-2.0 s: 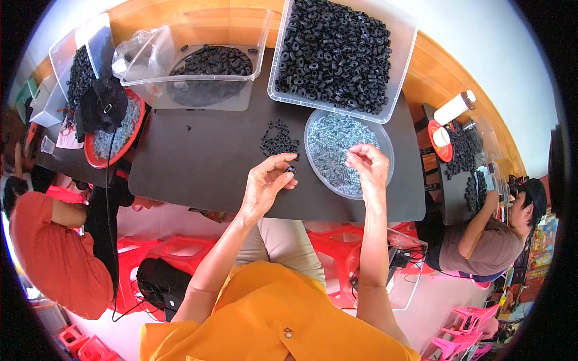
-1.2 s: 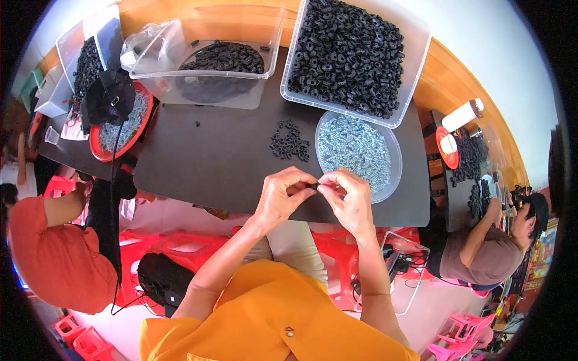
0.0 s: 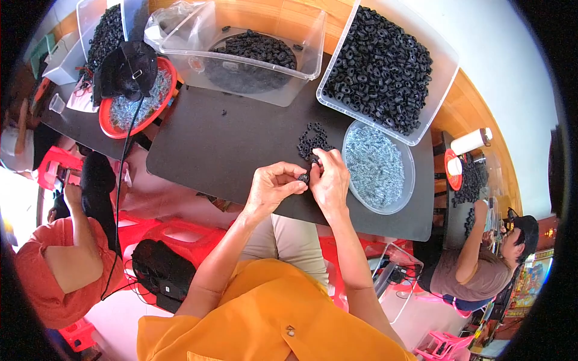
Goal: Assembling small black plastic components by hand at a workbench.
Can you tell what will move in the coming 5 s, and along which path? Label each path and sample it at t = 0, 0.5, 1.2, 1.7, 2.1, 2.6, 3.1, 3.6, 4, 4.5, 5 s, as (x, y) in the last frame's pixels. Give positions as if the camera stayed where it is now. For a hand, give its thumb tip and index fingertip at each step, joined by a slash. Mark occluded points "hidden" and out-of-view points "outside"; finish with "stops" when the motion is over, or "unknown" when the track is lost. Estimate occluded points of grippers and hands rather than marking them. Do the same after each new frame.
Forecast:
black plastic housing: (303, 179) (304, 180) (304, 183) (305, 184) (304, 183) (304, 182) (307, 177) (303, 174) (289, 119) (263, 31) hidden
small black plastic insert: (314, 159) (312, 179) (310, 182) (310, 182) hidden hidden hidden hidden hidden hidden hidden
left hand: (300, 182)/(302, 172) (301, 184)/(304, 175) (303, 185)/(306, 177) (303, 185)/(304, 179) (304, 185)/(305, 180) (302, 184)/(303, 179) (306, 179)/(307, 173) (301, 176)/(302, 171) (300, 174)/(301, 170) (263, 43)/(258, 31) (362, 102)/(367, 95)
right hand: (317, 165)/(316, 154) (317, 180)/(315, 173) (316, 181)/(316, 178) (315, 181)/(316, 179) (315, 180)/(317, 178) (313, 180)/(315, 179) (306, 185)/(312, 168) (303, 179)/(308, 166) (302, 179)/(306, 166) (307, 199)/(311, 192) (306, 199)/(309, 194)

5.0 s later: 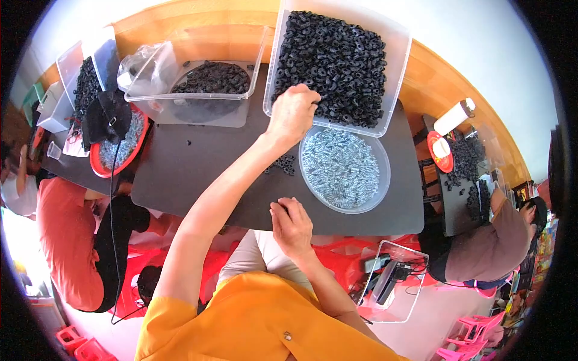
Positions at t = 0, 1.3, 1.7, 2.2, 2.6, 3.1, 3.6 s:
black plastic housing: hidden (284, 184) (288, 187) (288, 189) (291, 192) (288, 192) (265, 194)
left hand: (311, 105)/(315, 97) (285, 185)/(288, 178) (288, 192)/(288, 183) (288, 194)/(287, 184) (289, 197)/(289, 188) (290, 197)/(291, 188) (267, 199)/(265, 190)
right hand: (275, 210)/(275, 205) (343, 163)/(343, 160) (353, 160)/(353, 161) (340, 169)/(337, 166) (297, 190)/(297, 187) (294, 192)/(297, 189) (316, 178)/(316, 175)

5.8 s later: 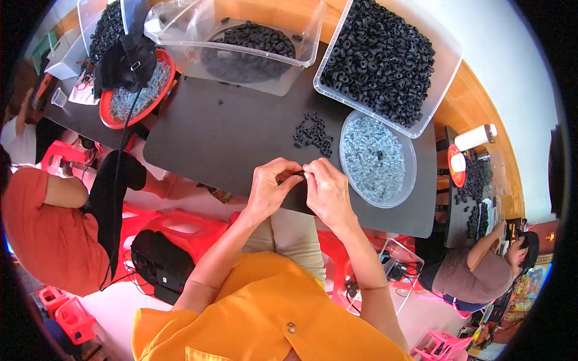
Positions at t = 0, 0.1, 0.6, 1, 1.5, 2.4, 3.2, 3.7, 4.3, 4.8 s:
black plastic housing: (378, 155) (378, 155) (378, 155) (378, 155) (378, 155) (378, 153) (380, 153) (337, 189) (320, 178) (320, 181)
left hand: (297, 177)/(298, 169) (299, 177)/(299, 169) (299, 176)/(299, 169) (302, 172)/(301, 166) (299, 170)/(299, 165) (297, 87)/(302, 70) (329, 169)/(333, 163) (336, 193)/(336, 184) (319, 181)/(319, 176) (318, 184)/(319, 179)
right hand: (309, 172)/(309, 169) (312, 170)/(312, 168) (309, 171)/(309, 168) (305, 178)/(308, 158) (304, 177)/(303, 160) (383, 160)/(386, 154) (383, 160)/(384, 153) (345, 196)/(344, 187) (372, 161)/(374, 156) (374, 159)/(373, 152)

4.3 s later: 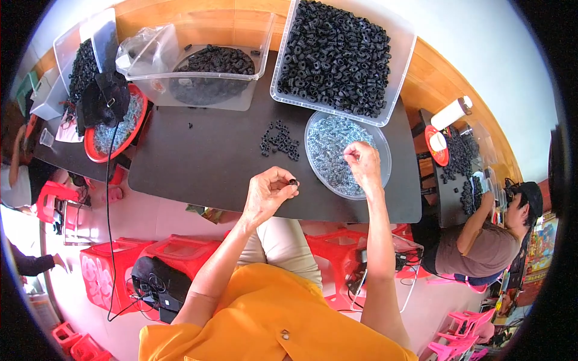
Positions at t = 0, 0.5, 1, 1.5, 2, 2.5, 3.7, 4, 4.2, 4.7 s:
black plastic housing: (294, 182) (294, 185) (295, 185) (295, 185) (294, 185) (290, 182) (280, 170) stops
small black plastic insert: hidden hidden hidden hidden hidden hidden (296, 159) (290, 166) (290, 172) (286, 174)
small metal spring: hidden (344, 154) (349, 155) (345, 155) (299, 183) hidden hidden hidden hidden hidden
left hand: (293, 185)/(292, 181) (292, 188)/(293, 183) (296, 190)/(296, 185) (294, 189)/(294, 184) (295, 190)/(296, 182) (290, 187)/(291, 179) (281, 176)/(282, 166) stops
right hand: (345, 157)/(346, 152) (346, 155)/(344, 149) (349, 153)/(351, 150) (346, 156)/(345, 151) (302, 182)/(303, 178) (299, 183)/(299, 177) (303, 157)/(298, 152) (298, 164)/(292, 153) (295, 171)/(292, 162) (290, 177)/(287, 169)

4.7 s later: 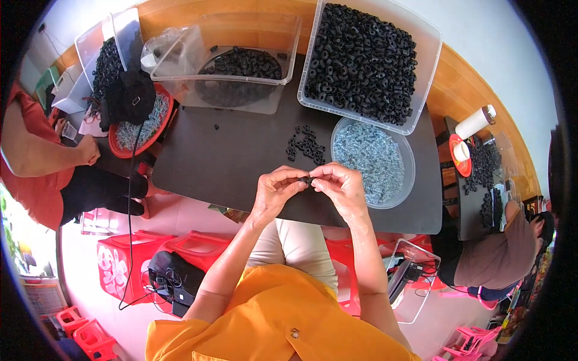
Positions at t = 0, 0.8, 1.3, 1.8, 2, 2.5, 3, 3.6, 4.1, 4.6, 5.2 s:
black plastic housing: (305, 180) (305, 182) (304, 183) hidden hidden hidden (261, 129) hidden hidden hidden hidden
black plastic housing: hidden hidden hidden hidden hidden hidden hidden hidden hidden (379, 115) (370, 156)
left hand: (303, 184)/(306, 173) (305, 186)/(308, 176) (303, 186)/(306, 178) (303, 181)/(303, 173) (303, 181)/(304, 175) (302, 174)/(303, 170) (258, 132)/(255, 121) (273, 118)/(271, 113) (275, 155)/(274, 154) (275, 153)/(274, 151) (283, 156)/(284, 148)
right hand: (314, 182)/(312, 174) (317, 180)/(313, 175) (315, 181)/(312, 178) (312, 185)/(306, 174) (310, 186)/(305, 173) (304, 182)/(299, 169) (310, 199)/(314, 187) (313, 204)/(312, 199) (369, 184)/(371, 180) (378, 118)/(382, 111) (370, 160)/(373, 150)

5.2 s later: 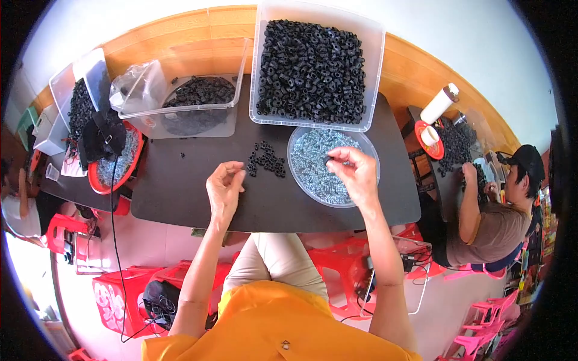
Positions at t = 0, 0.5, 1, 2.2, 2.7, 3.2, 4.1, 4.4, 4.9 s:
black plastic housing: (329, 160) (297, 202) (294, 203) (291, 205) (294, 208) (297, 212) (266, 194) stops
small metal spring: hidden hidden hidden (341, 162) (301, 208) (302, 211) hidden hidden hidden
left hand: (247, 174)/(246, 166) (297, 206)/(301, 195) (295, 209)/(298, 200) (290, 210)/(292, 200) (293, 213)/(294, 204) (294, 217)/(298, 208) (266, 198)/(264, 190) stops
right hand: (330, 164)/(330, 153) (320, 201)/(319, 190) (346, 173)/(348, 168) (343, 165)/(341, 163) (307, 209)/(308, 206) (306, 213)/(310, 212) (288, 203)/(285, 179) (282, 196)/(282, 172) (286, 202)/(280, 194)

